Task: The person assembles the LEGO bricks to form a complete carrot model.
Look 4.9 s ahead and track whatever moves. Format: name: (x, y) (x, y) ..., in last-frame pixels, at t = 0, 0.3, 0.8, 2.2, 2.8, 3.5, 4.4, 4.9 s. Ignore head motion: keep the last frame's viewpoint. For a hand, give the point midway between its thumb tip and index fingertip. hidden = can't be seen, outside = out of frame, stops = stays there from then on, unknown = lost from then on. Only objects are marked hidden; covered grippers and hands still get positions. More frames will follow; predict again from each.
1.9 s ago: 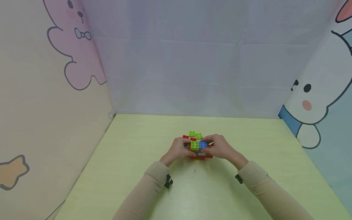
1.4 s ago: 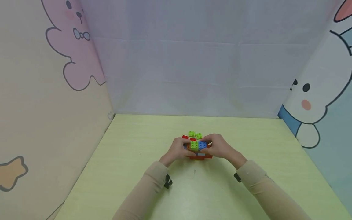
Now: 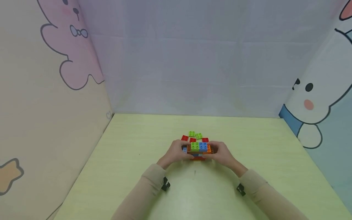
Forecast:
red square LEGO brick: (185, 138) (185, 138) (185, 138) (186, 140) (183, 139) (184, 137) (191, 144) (192, 144)
left hand: (192, 151) (190, 152) (190, 153) (185, 140) (184, 140) (186, 138) (193, 145) (194, 145)

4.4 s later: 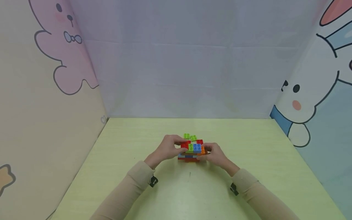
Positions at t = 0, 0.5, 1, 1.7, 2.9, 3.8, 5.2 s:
left hand: (187, 146) (187, 147) (187, 147) (187, 147) (188, 150) (186, 154) (187, 155)
right hand: (196, 153) (196, 153) (196, 153) (195, 153) (195, 153) (196, 155) (200, 142)

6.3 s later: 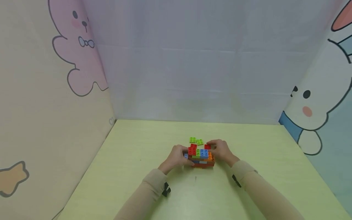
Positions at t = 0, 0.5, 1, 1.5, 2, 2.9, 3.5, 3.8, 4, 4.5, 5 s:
red square LEGO brick: (207, 147) (213, 145) (214, 144) (211, 147) (209, 150) stops
right hand: (206, 147) (211, 145) (211, 145) (207, 148) (205, 152) (204, 152) stops

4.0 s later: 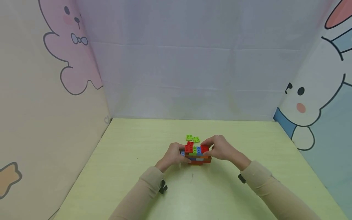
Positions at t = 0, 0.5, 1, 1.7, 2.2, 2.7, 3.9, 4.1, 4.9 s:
left hand: (190, 157) (190, 157) (190, 157) (190, 157) (190, 156) (184, 148) (189, 144) (189, 144) unknown

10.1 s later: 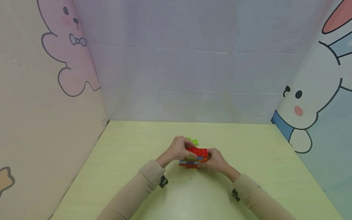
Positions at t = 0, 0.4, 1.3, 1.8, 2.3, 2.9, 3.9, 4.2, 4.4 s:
left hand: (196, 153) (196, 153) (195, 154) (195, 154) (189, 146) (186, 137) (189, 140) stops

